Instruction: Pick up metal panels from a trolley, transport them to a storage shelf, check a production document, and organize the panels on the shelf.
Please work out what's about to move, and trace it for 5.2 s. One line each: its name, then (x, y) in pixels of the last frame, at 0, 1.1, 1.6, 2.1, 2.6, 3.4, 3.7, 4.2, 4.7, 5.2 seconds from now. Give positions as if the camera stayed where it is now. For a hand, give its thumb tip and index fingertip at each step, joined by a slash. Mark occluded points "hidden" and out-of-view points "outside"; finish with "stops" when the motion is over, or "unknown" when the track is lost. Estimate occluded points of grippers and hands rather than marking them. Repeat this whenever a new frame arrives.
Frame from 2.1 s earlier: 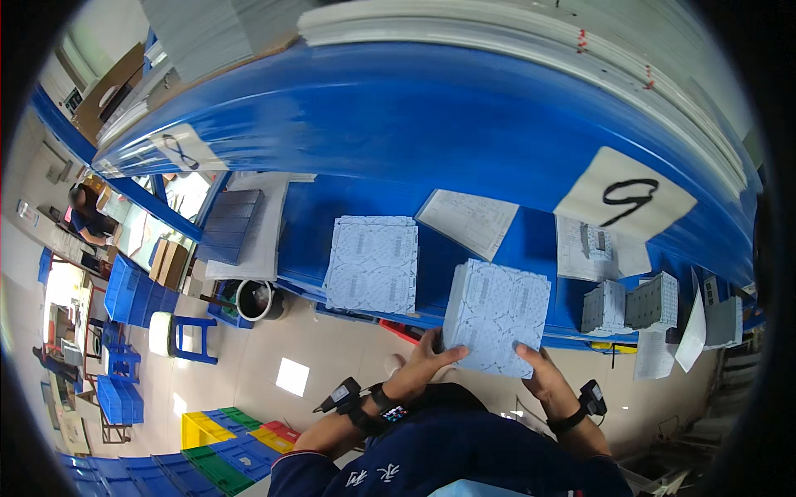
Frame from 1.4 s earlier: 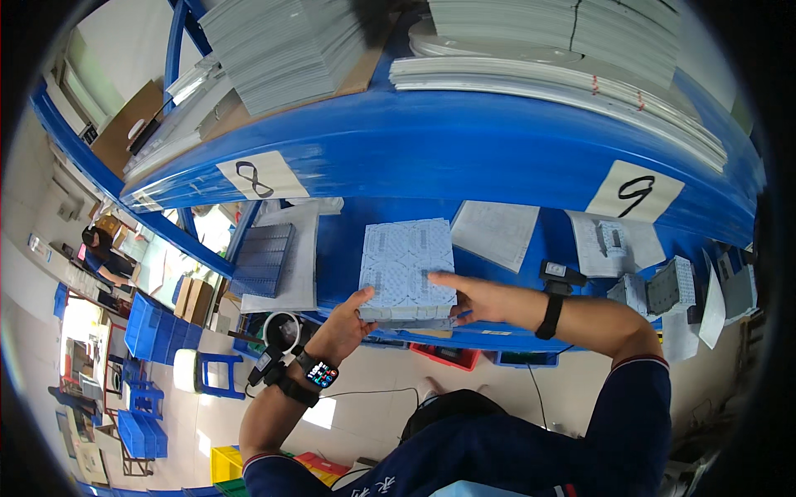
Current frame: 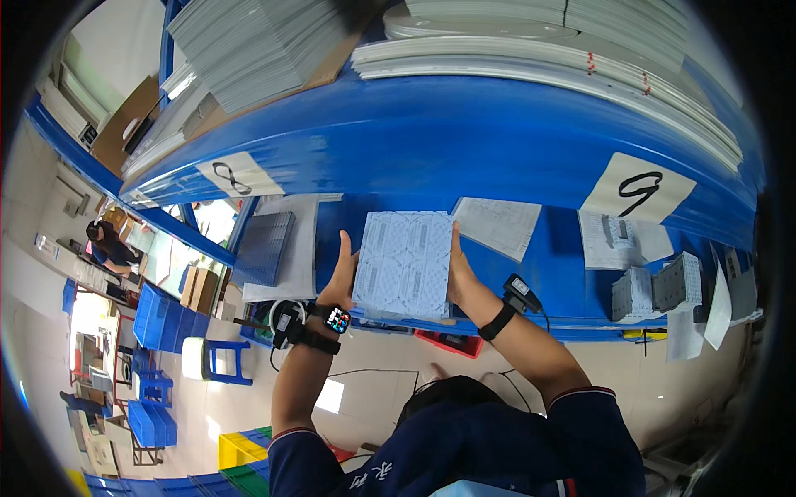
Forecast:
stack of light blue metal panels: (404, 265) (413, 265) (425, 289) stops
production document in clear sleeve: (496, 226) (498, 219) (501, 188) (364, 266) (385, 262) (354, 270) (382, 259) (392, 259) stops
single light blue metal panel: (404, 262) (408, 263) (407, 260) (407, 260) (446, 223) (446, 220) (474, 198) (399, 250) stops
left hand: (344, 232)/(388, 243) (376, 301)/(406, 289) (287, 305)/(299, 288) (323, 269)/(332, 261) (335, 261)/(345, 258) (312, 281)/(316, 265) (324, 272)/(333, 254) (314, 275)/(319, 262) (277, 408)/(287, 398) (240, 402)/(242, 398)
right hand: (458, 223)/(423, 232) (501, 255)/(500, 236) (507, 195)/(501, 185) (454, 286)/(441, 265) (450, 223)/(451, 213) (492, 177)/(488, 165) (530, 148)/(518, 146) (470, 181)/(472, 171) (448, 368)/(456, 378) (317, 355)/(330, 368)

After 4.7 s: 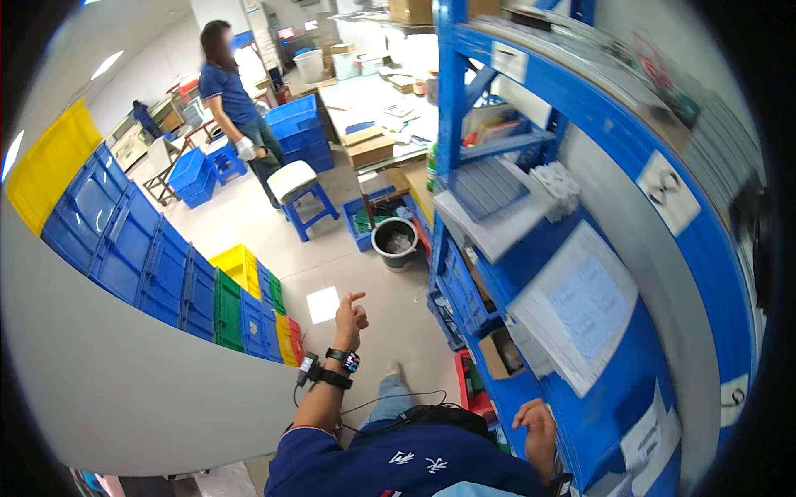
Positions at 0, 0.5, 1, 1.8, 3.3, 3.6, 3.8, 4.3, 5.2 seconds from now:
left hand: (352, 292)/(366, 295) (319, 252)/(321, 251) (269, 235)/(267, 232) (203, 205)/(199, 206) (149, 227)/(150, 232) (142, 226)/(144, 228) (143, 244)/(145, 249) (133, 258)/(136, 261) (124, 261)/(128, 272)
right hand: (535, 411)/(526, 422) (431, 296)/(427, 314) (360, 219)/(360, 229) (238, 178)/(237, 181) (218, 184)/(219, 186) (223, 183)/(225, 183) (200, 194)/(202, 195) (150, 219)/(151, 220) (126, 249)/(134, 252)

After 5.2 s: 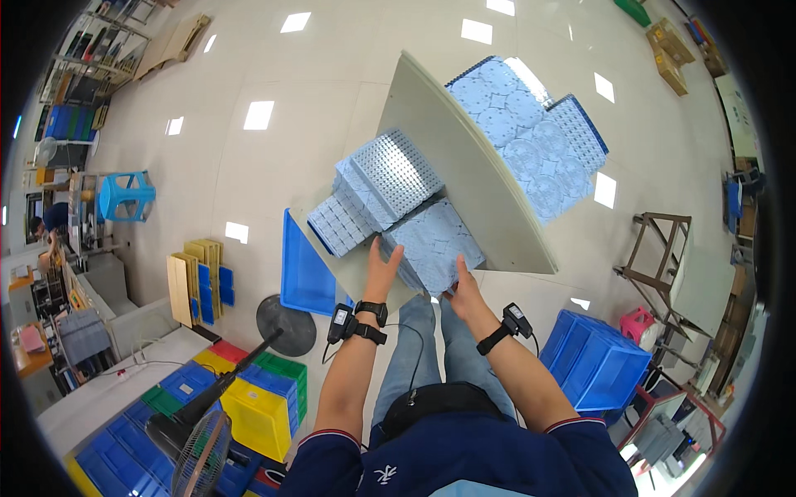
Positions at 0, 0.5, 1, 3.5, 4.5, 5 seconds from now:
stack of light blue metal panels: (434, 245) (435, 245) (433, 257) (399, 476) outside outside
left hand: (401, 248)/(378, 238) (399, 240)/(378, 232) (402, 265)/(378, 256) (392, 489)/(385, 467) outside outside
right hand: (460, 256)/(450, 261) (459, 256)/(452, 260) (458, 266)/(455, 267) (387, 460)/(385, 446) outside outside

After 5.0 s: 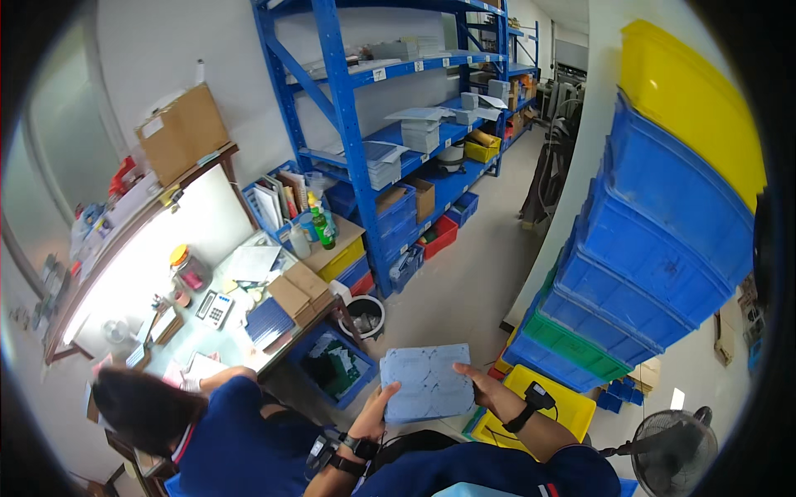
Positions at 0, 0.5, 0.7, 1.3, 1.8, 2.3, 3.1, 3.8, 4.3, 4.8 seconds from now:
stack of light blue metal panels: (427, 383) (451, 249) (451, 213) (460, 143) (430, 98) (416, 102) (410, 112) (407, 122) (412, 111) (410, 113)
left hand: (398, 386)/(406, 381) (429, 249)/(433, 259) (433, 213)/(435, 222) (446, 144)/(442, 148) (419, 96)/(419, 101) (410, 97)/(408, 102) (397, 99)/(394, 107) (387, 107)/(382, 105) (392, 106)/(387, 106) (374, 105)/(371, 114)
right hand: (457, 368)/(444, 370) (478, 233)/(466, 240) (474, 197)/(465, 206) (473, 132)/(466, 142) (436, 89)/(428, 98) (415, 88)/(410, 107) (436, 94)/(428, 114) (442, 101)/(435, 112) (435, 113)/(431, 110) (436, 109)/(431, 106)

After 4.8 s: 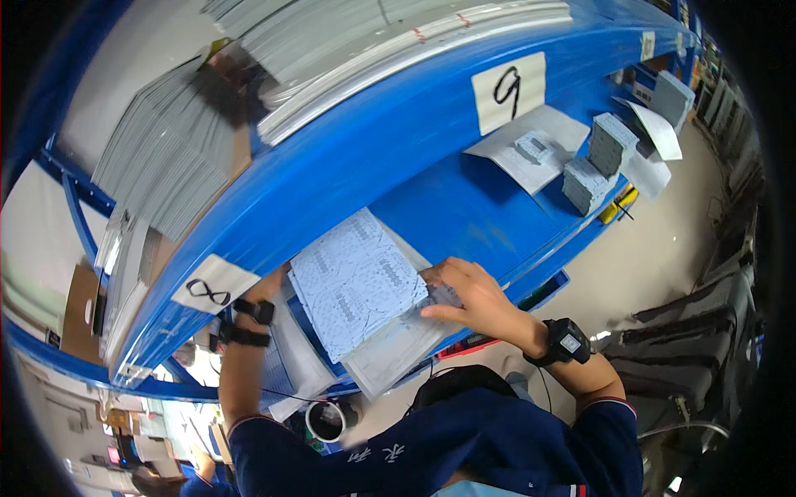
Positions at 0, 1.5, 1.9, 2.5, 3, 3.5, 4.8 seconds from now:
stack of light blue metal panels: (357, 283) (346, 274) (346, 274) (346, 274) (346, 274) (354, 260) (378, 246)
left hand: (269, 241)/(293, 232) (369, 381)/(380, 369) (390, 333)/(405, 324) (383, 331)/(403, 324) (387, 382)/(394, 372) (282, 298)/(300, 274) (276, 414)/(284, 375)
right hand: (427, 314)/(425, 279) (466, 327)/(464, 333) (442, 332)/(437, 325) (436, 329)/(426, 323) (457, 325)/(451, 327) (431, 192)/(413, 188) (493, 238)/(485, 253)

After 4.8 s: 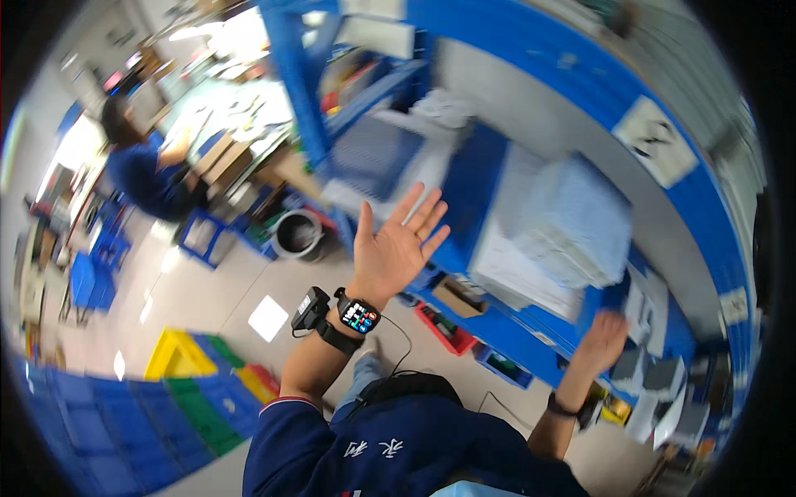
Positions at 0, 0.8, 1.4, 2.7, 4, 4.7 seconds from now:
left hand: (375, 196)/(429, 184) (247, 272)/(245, 256) (136, 265)/(149, 252) (105, 318)/(110, 321) (100, 337)/(105, 338) (89, 378)/(94, 378)
right hand: (621, 320)/(609, 319) (259, 260)/(245, 274) (149, 267)/(148, 261) (85, 263)/(86, 264) (84, 275)/(86, 276) (76, 312)/(78, 311)

